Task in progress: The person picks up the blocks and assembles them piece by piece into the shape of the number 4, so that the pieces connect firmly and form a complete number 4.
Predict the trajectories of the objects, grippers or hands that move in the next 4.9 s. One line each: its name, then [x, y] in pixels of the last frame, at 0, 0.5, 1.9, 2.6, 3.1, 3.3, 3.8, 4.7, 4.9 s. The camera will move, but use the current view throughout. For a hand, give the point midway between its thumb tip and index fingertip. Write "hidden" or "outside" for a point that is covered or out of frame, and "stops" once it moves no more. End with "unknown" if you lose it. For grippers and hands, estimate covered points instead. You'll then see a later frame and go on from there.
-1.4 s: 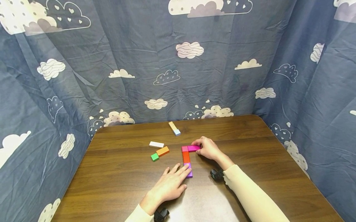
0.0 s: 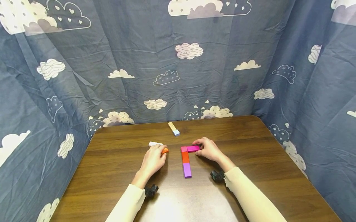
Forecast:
orange rectangular block: [164, 150] [163, 151] [162, 151] [164, 151] [167, 150] [169, 150] [173, 151] stops
left hand: [172, 150] [169, 150] [168, 150] [170, 151] [173, 149] [174, 149] [178, 150] stops

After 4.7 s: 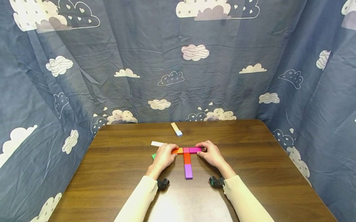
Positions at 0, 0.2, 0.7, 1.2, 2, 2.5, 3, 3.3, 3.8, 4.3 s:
right hand: [202, 149] [202, 149] [201, 149] [202, 149] [197, 132] [187, 126] [179, 128] [179, 133] [184, 134] [182, 131]

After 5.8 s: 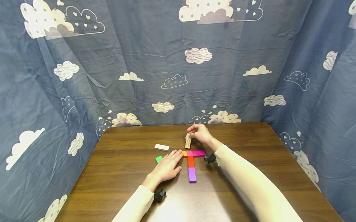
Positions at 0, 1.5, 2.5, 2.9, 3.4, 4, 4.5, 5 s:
right hand: [194, 133] [193, 139] stops

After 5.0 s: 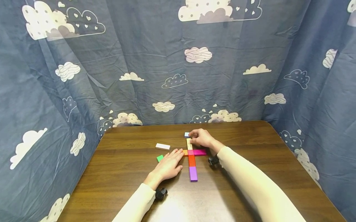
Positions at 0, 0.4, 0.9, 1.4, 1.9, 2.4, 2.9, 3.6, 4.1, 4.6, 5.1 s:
right hand: [195, 138] [197, 138] [200, 137] [205, 143] [208, 145] [208, 146] [208, 146] [208, 146] [208, 147] [207, 149] [207, 151]

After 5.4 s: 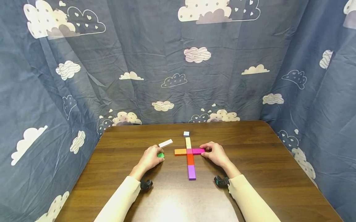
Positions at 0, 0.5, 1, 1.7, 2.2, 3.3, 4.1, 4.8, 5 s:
small green square block: [161, 155] [161, 154] [165, 153] [169, 151] stops
left hand: [169, 156] [170, 155] [173, 154] [177, 152] [178, 151] [179, 152] [169, 144] stops

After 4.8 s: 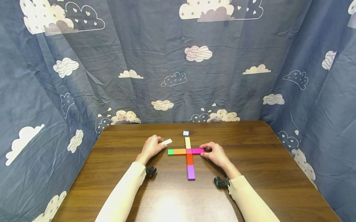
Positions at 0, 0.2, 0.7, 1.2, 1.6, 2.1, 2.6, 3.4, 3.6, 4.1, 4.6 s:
right hand: [205, 150] [205, 150] [206, 150] [205, 150] [206, 150] [206, 150] [206, 150] [206, 150] [206, 150] [206, 150] [205, 142]

